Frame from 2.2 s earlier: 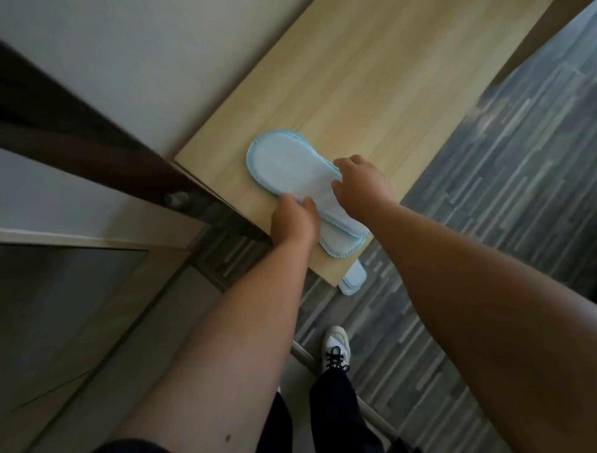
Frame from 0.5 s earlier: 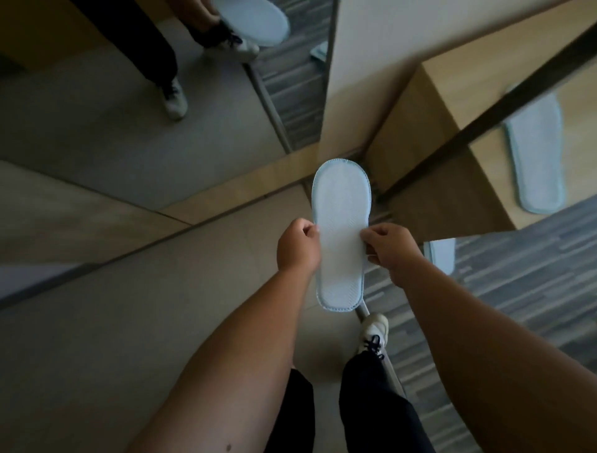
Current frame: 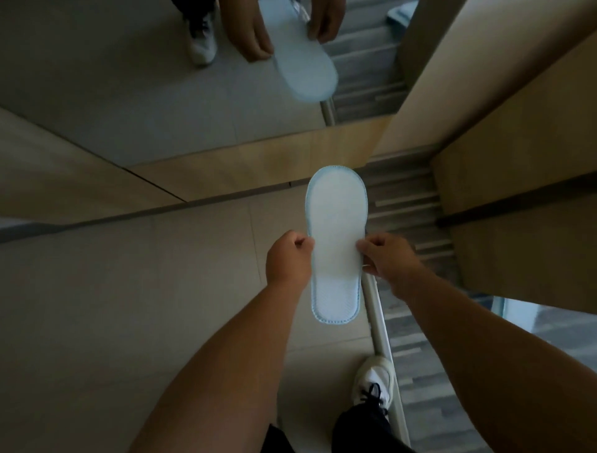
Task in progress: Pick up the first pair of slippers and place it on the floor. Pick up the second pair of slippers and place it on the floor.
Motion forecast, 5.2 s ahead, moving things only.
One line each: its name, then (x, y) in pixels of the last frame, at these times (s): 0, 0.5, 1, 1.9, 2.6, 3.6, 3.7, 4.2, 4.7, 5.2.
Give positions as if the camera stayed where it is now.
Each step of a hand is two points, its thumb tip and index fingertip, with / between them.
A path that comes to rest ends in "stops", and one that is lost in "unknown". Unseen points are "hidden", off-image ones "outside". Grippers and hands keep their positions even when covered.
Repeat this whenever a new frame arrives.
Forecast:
blue slipper with white sole: (336, 245) (331, 237) (330, 221) (332, 229) (332, 228) (332, 215) stops
left hand: (310, 239)/(310, 247) (310, 235)/(310, 239) (333, 225)/(341, 229) (314, 218)/(315, 224) (312, 220)/(311, 224) (402, 307)/(403, 238) (438, 317)/(442, 234) outside outside outside
right hand: (357, 242)/(357, 247) (346, 235)/(347, 238) (337, 234)/(336, 236) (346, 220)/(346, 225) (346, 218)/(349, 223) (417, 309)/(465, 266) (470, 328)/(525, 281) outside outside outside

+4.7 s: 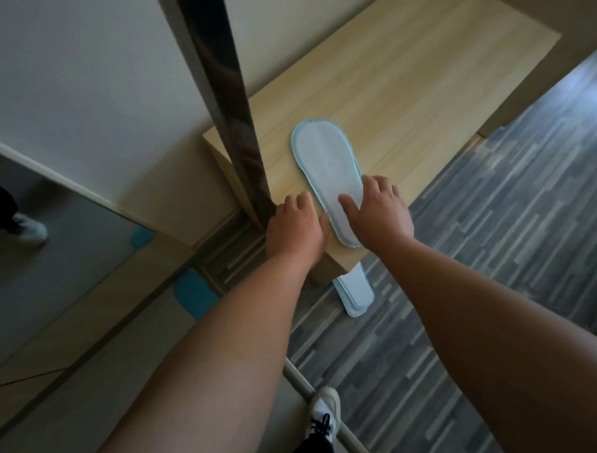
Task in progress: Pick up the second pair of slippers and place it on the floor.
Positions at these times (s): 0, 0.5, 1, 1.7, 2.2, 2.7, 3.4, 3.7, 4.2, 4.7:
blue slipper with white sole: (331, 180) (334, 186) (334, 228) (154, 376) (104, 389) (91, 378) (132, 373) (152, 357) (163, 346) (164, 346)
left hand: (323, 213)/(306, 196) (314, 182)/(306, 186) (306, 222)/(310, 233) (120, 381)/(124, 390) (78, 404)/(85, 409) (88, 383)/(100, 375) (105, 377)/(116, 382) (129, 361)/(136, 366) (143, 352)/(149, 353) (144, 352)/(148, 353)
right hand: (343, 193)/(364, 175) (353, 171)/(355, 182) (356, 212)/(359, 224) (178, 367)/(185, 369) (121, 376)/(127, 378) (104, 382)/(110, 385) (142, 355)/(144, 357) (160, 341)/(163, 343) (167, 330)/(170, 336) (170, 330)/(174, 335)

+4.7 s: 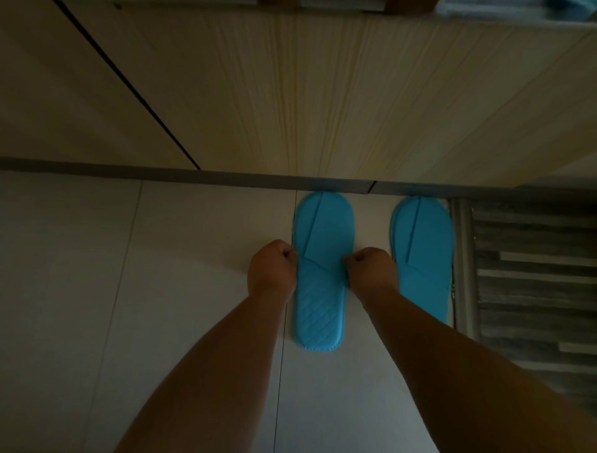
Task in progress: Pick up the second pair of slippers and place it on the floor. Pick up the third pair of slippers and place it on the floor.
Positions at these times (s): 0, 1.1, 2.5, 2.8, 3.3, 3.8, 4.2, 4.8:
blue slipper with white sole: (322, 270) (321, 258) stops
left hand: (291, 249)/(294, 256) (315, 374)/(300, 345) unknown
right hand: (347, 256)/(349, 271) (382, 357)/(404, 308) unknown

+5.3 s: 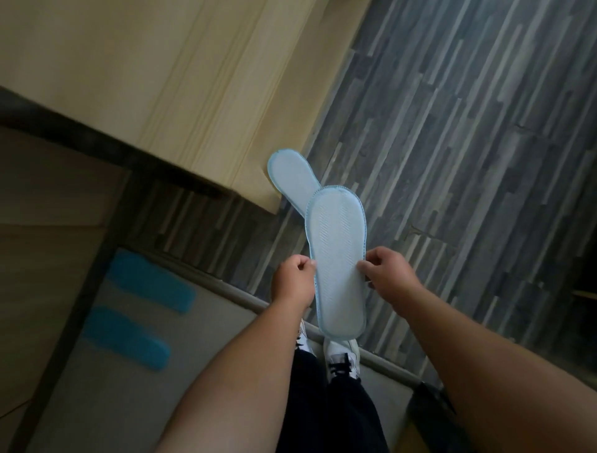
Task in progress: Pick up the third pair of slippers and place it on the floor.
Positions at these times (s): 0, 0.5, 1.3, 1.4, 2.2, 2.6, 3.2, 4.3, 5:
blue slipper with white sole: (338, 262) (290, 310) outside outside outside outside outside outside outside
left hand: (313, 259)/(315, 269) (266, 311)/(269, 323) outside outside outside outside outside outside outside
right hand: (359, 262)/(359, 263) (314, 302)/(316, 303) outside outside outside outside outside outside (70, 446)/(76, 445)

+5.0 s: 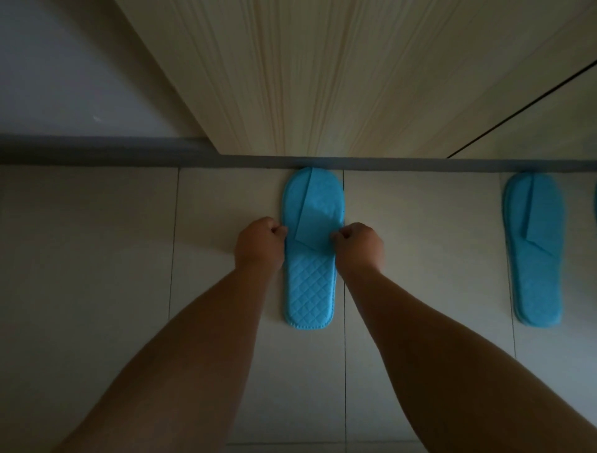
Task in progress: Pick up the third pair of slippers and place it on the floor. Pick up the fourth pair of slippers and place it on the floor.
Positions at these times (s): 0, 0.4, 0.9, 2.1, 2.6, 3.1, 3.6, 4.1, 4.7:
blue slipper with white sole: (312, 248) (312, 248) (311, 248) (315, 232) stops
left hand: (283, 225)/(281, 232) (281, 226)/(278, 235) (281, 223)/(277, 232) (446, 420)/(404, 326) outside unknown
right hand: (337, 233)/(335, 239) (337, 229)/(337, 236) (341, 233)/(340, 239) (517, 440)/(565, 364) outside outside outside outside outside

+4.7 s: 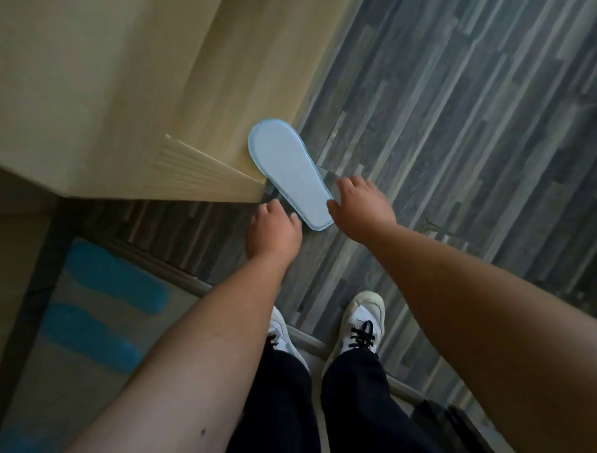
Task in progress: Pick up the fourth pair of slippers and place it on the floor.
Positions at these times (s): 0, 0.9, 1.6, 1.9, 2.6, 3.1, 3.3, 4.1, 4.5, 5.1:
blue slipper with white sole: (290, 173) (313, 194) (288, 271) (186, 331) outside outside outside outside outside outside
left hand: (291, 212)/(275, 204) (293, 200)/(295, 208) (256, 274)/(257, 280) (153, 338)/(154, 351) outside outside outside outside outside outside
right hand: (330, 199)/(338, 184) (334, 187)/(338, 190) (314, 256)/(320, 262) (215, 316)/(223, 319) outside outside outside outside outside outside

